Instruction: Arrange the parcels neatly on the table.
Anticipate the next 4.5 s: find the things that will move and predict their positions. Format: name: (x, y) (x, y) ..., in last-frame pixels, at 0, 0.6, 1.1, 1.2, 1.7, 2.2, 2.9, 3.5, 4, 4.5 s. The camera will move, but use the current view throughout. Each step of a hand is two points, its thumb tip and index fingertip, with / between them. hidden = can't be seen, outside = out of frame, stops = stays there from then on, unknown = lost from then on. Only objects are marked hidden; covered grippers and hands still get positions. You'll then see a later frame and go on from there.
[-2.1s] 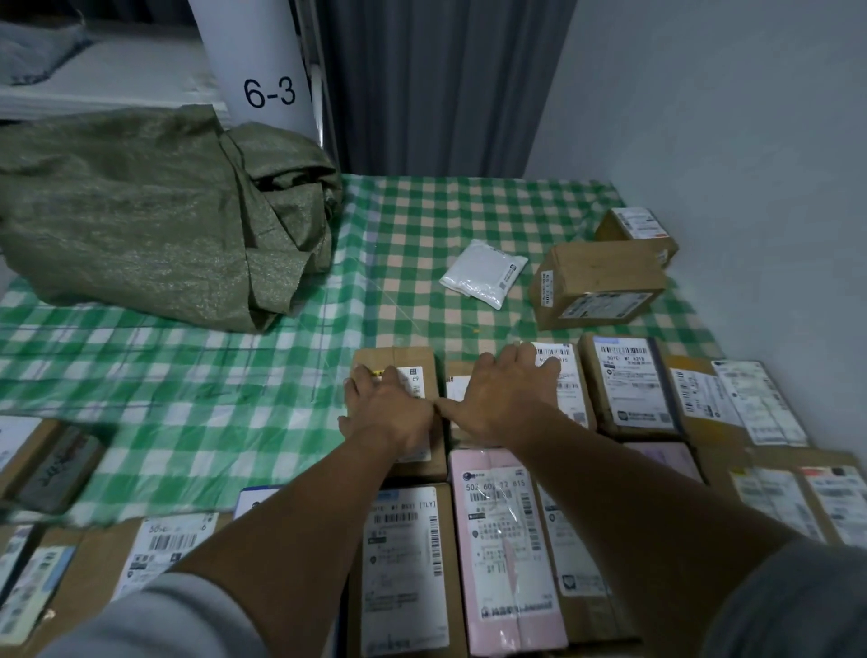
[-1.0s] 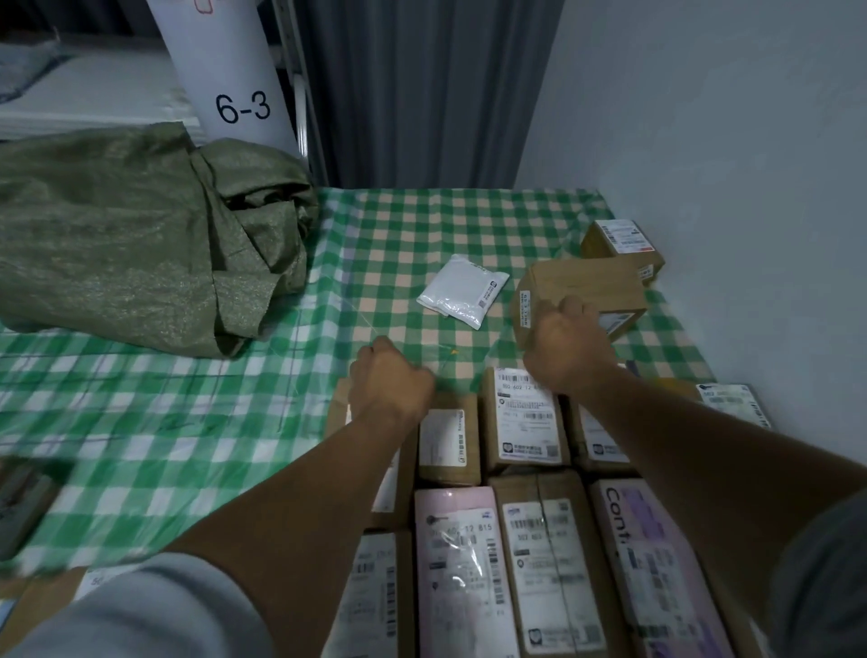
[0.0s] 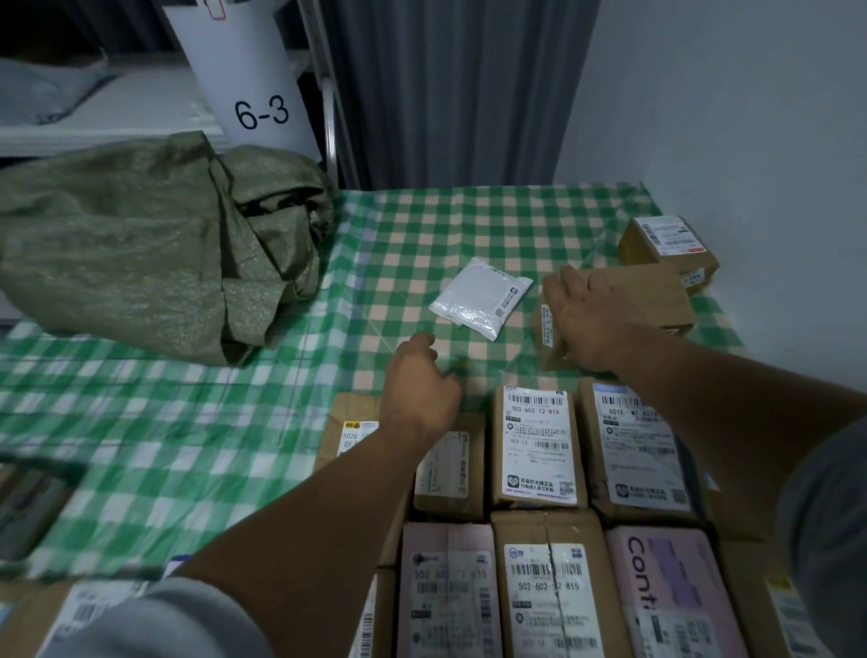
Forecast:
large brown cardboard box: (614, 313) (616, 300) (463, 275) (388, 289) (105, 366) (153, 433) (146, 452) (127, 438) stops
left hand: (447, 373)/(429, 334) (420, 373)/(406, 343) (223, 396)/(218, 352) (116, 405)/(108, 350) outside outside outside (132, 415)/(132, 394) (464, 331)/(454, 308) (510, 304)/(474, 284)
right hand: (568, 352)/(550, 273) (551, 369)/(551, 244) (416, 347)/(365, 207) (313, 364)/(260, 209) outside/(28, 278) (42, 412)/(81, 415) (93, 479)/(97, 492) (283, 384)/(309, 394) (622, 302)/(639, 302) (646, 264)/(687, 236)

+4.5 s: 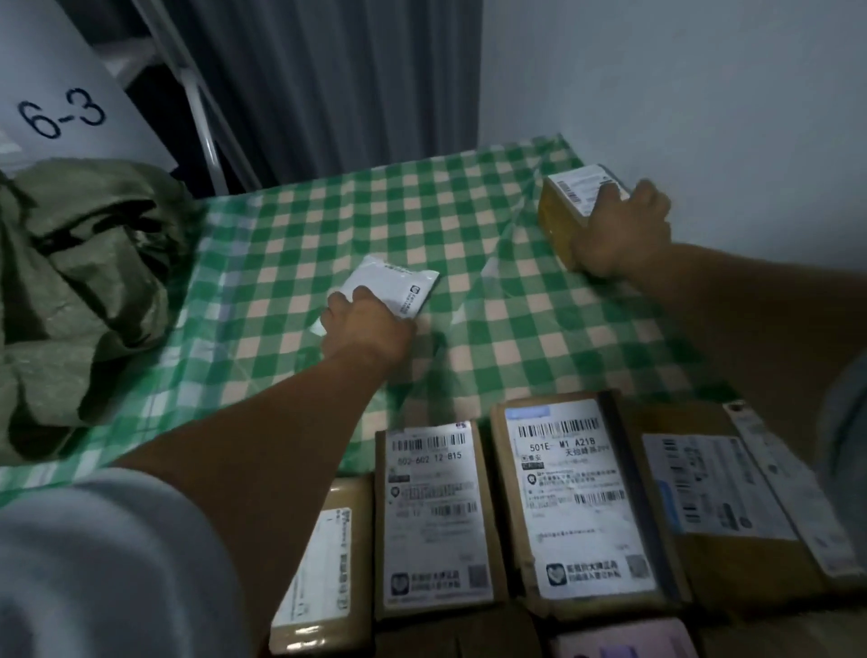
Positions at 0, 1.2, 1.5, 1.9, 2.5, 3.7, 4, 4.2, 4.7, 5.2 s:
small white plastic mailer: (379, 293) (327, 305) outside outside hidden outside outside outside outside outside
small brown box with red-marked label: (585, 213) (475, 225) (238, 320) (24, 588) outside outside stops
left hand: (405, 311)/(359, 292) (283, 312)/(248, 288) outside outside outside outside outside outside outside outside
right hand: (565, 232)/(608, 189) (470, 289)/(535, 175) (101, 450)/(179, 269) outside (45, 591)/outside outside outside outside outside outside

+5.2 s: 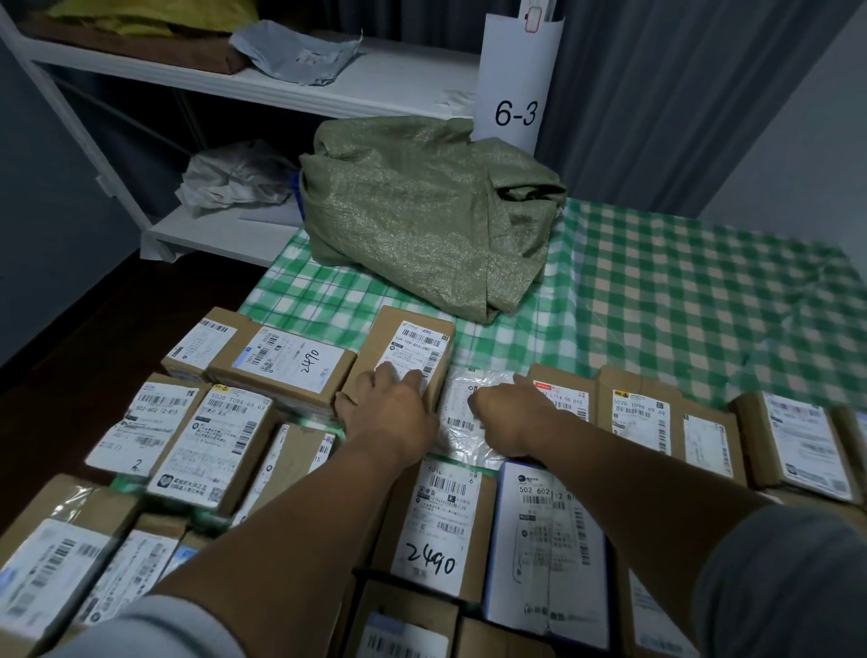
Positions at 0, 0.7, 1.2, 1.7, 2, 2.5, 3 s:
left hand: (432, 413)/(421, 380) (424, 449)/(411, 361) outside/(378, 465) unknown
right hand: (503, 417)/(487, 419) (499, 501)/(497, 467) outside outside unknown

